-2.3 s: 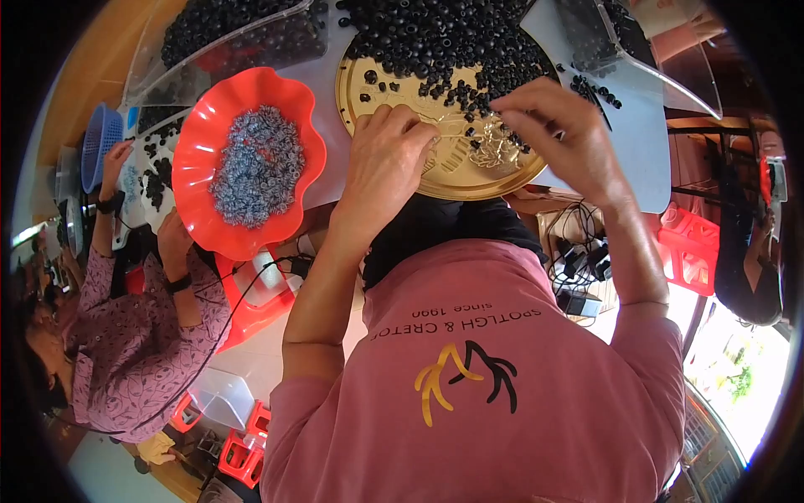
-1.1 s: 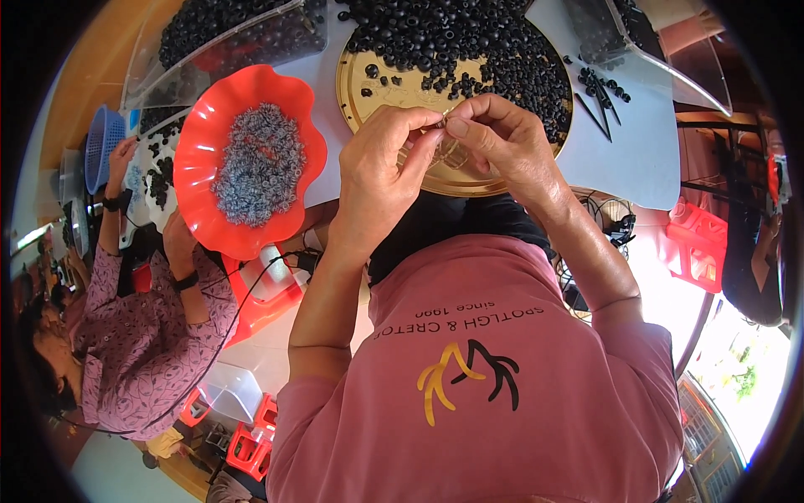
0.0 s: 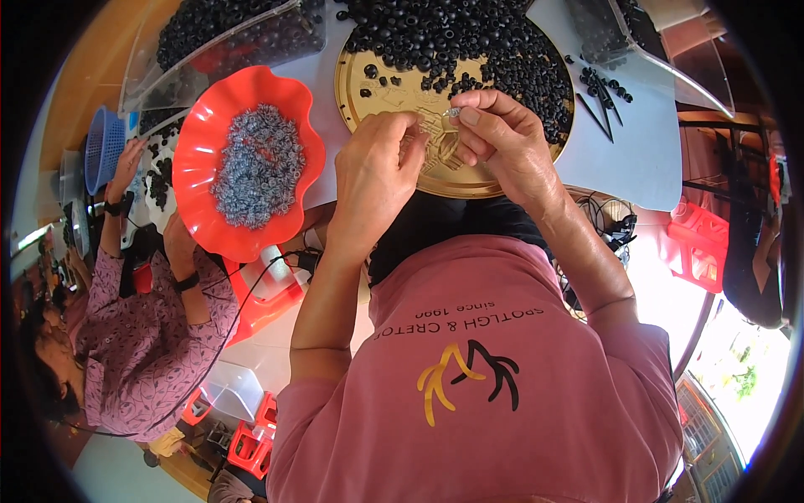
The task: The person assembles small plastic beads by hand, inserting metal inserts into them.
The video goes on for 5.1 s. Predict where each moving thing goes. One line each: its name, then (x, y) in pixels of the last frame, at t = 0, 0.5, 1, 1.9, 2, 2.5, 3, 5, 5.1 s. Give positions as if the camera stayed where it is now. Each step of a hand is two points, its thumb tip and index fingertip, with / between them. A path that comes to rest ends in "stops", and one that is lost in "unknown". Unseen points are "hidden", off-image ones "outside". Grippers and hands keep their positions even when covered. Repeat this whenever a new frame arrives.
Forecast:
large black plastic bead: hidden hidden hidden hidden hidden hidden (446, 200) (437, 152) (440, 158)
left hand: (419, 132)/(414, 121) (439, 129)/(433, 117) (437, 125)/(437, 123) (402, 149)/(401, 135) (403, 151)/(400, 136) (388, 147)/(375, 126) (436, 203)/(442, 188) (430, 166)/(434, 141) (432, 166)/(438, 143)
right hand: (468, 111)/(454, 103) (461, 124)/(453, 117) (458, 129)/(457, 115) (412, 76)/(403, 70) (388, 60)/(382, 52) (373, 97)/(361, 80) (450, 209)/(445, 185) (458, 154)/(450, 143) (459, 159)/(451, 145)

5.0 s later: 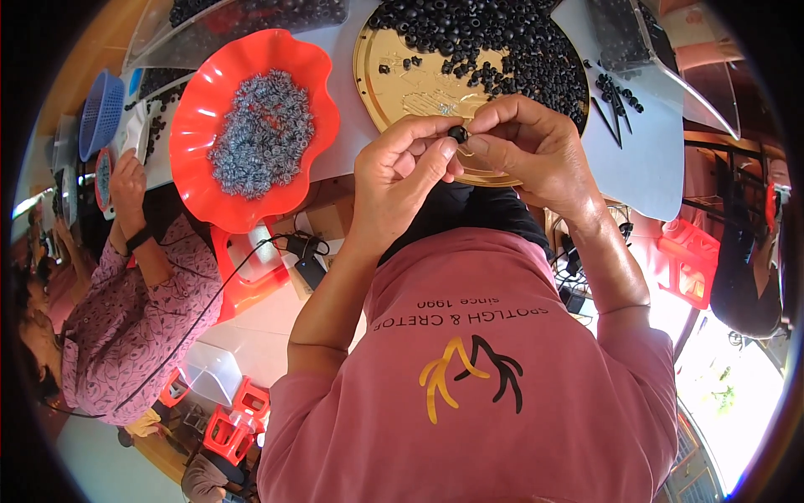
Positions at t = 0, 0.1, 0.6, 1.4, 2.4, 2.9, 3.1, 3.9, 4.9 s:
large black plastic bead: (457, 133) (460, 141) (459, 157) (439, 144) (459, 122) (482, 116) (485, 114) (491, 117) (543, 148)
left hand: (449, 147)/(454, 123) (450, 148)/(458, 126) (451, 162)/(466, 142) (420, 146)/(440, 129) (445, 128)/(464, 105) (468, 123)/(484, 108) (473, 118)/(486, 103) (491, 129)/(492, 111) (536, 162)/(558, 133)
right hand: (480, 138)/(472, 126) (481, 142)/(472, 129) (469, 161)/(475, 144) (406, 73)/(397, 58) (510, 102)/(496, 97) (522, 101)/(512, 89) (514, 120)/(502, 106) (504, 124)/(510, 112) (565, 153)/(523, 143)

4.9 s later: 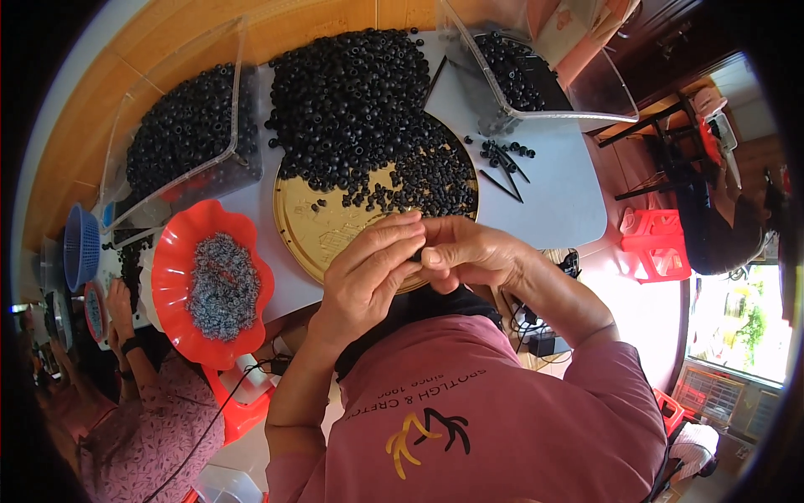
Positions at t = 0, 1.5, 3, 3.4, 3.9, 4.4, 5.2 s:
large black plastic bead: hidden hidden hidden (339, 198) (354, 218) (380, 243) (403, 220)
left hand: (420, 265)/(425, 237) (340, 262)/(341, 243) (330, 250)/(332, 232) (330, 225)/(319, 203) (343, 232)/(338, 220) (373, 260)/(362, 249) (370, 278)/(360, 270)
right hand: (432, 254)/(405, 255) (338, 183)/(339, 170) (341, 181)/(333, 175) (345, 201)/(337, 189) (366, 224)/(358, 213) (387, 243)/(383, 235) (407, 225)/(404, 211)

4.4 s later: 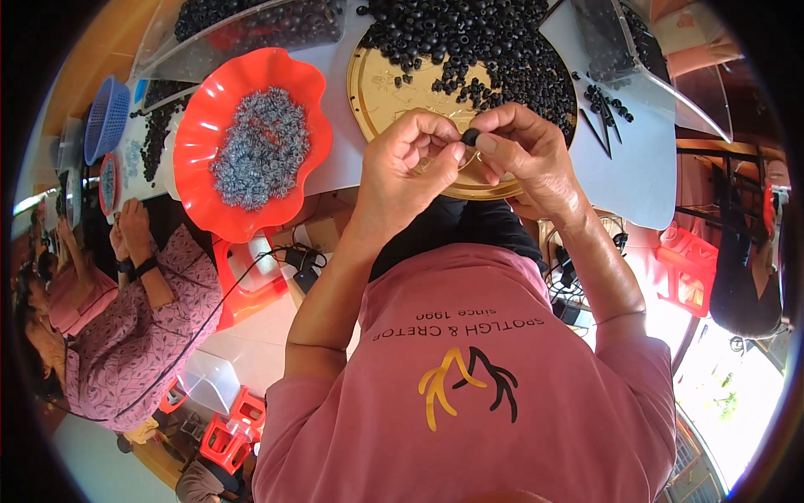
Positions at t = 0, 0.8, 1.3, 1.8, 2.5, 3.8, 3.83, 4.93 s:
large black plastic bead: (471, 137) (506, 122) (442, 167) (417, 163) (413, 154) (434, 143) (434, 141) (457, 133)
small black plastic cap: hidden (456, 161) (431, 134) stops
left hand: (460, 152)/(453, 135) (446, 172)/(439, 159) (444, 177)/(439, 154) (419, 172)/(415, 149) (412, 164)/(411, 142) (430, 154)/(430, 130) (431, 153)/(431, 130) (454, 143)/(454, 125)
right hand: (480, 139)/(475, 130) (510, 128)/(508, 113) (469, 166)/(456, 162) (451, 123)/(450, 117) (473, 115)/(467, 104) (478, 118)/(479, 108) (479, 118)/(480, 109) (473, 141)/(470, 133)

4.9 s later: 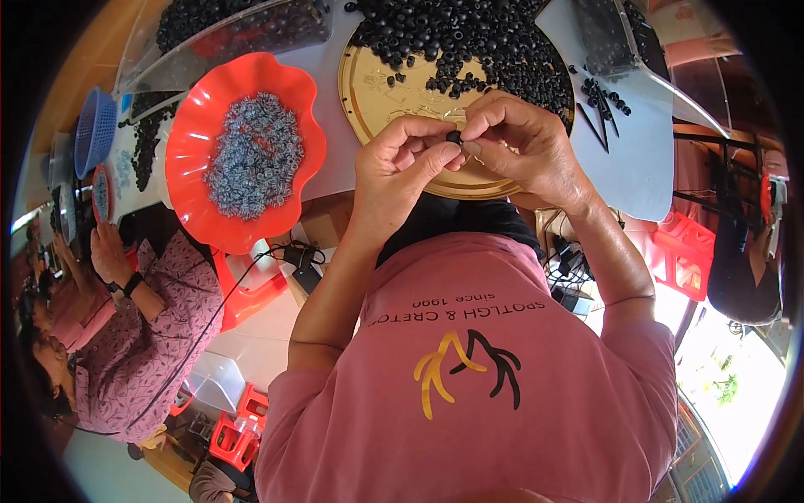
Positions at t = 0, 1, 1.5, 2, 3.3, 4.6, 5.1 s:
large black plastic bead: (454, 137) (401, 215) (407, 207) (438, 149) (478, 141) (668, 23) hidden
small black plastic cap: (427, 138) (427, 138) (420, 140) (461, 141) hidden hidden hidden
left hand: (451, 147)/(451, 128) (398, 223)/(406, 201) (400, 216)/(406, 194) (431, 155)/(433, 135) (477, 149)/(476, 134) (461, 179)/(471, 154) (428, 172)/(435, 149)
right hand: (470, 145)/(466, 137) (470, 154)/(464, 143) (437, 141)/(431, 126) (471, 144)/(461, 137) (495, 147)/(499, 135) (673, 31)/(674, 11) (410, 66)/(397, 56)

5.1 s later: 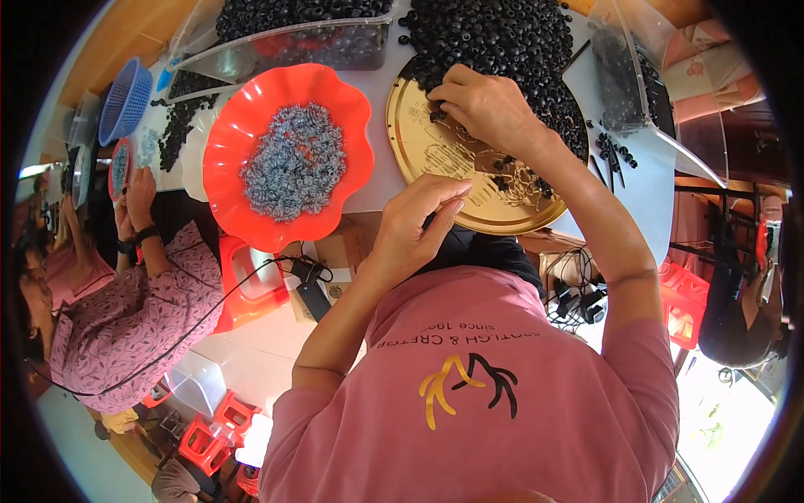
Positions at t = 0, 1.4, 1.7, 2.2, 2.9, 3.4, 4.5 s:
large black plastic bead: hidden (473, 195) (466, 217) (437, 209) (465, 187) (467, 185) (481, 163)
left hand: (456, 202)/(466, 182) (470, 201)/(474, 181) (462, 225)/(469, 203) (433, 220)/(437, 196) (460, 197)/(461, 177) (458, 193)/(466, 175) (474, 169)/(477, 151)
right hand: (450, 105)/(439, 94) (488, 198)/(480, 191) (485, 210)/(480, 207) (453, 165)/(457, 157) (480, 192)/(474, 176) (491, 133)/(484, 124) (504, 163)/(493, 151)

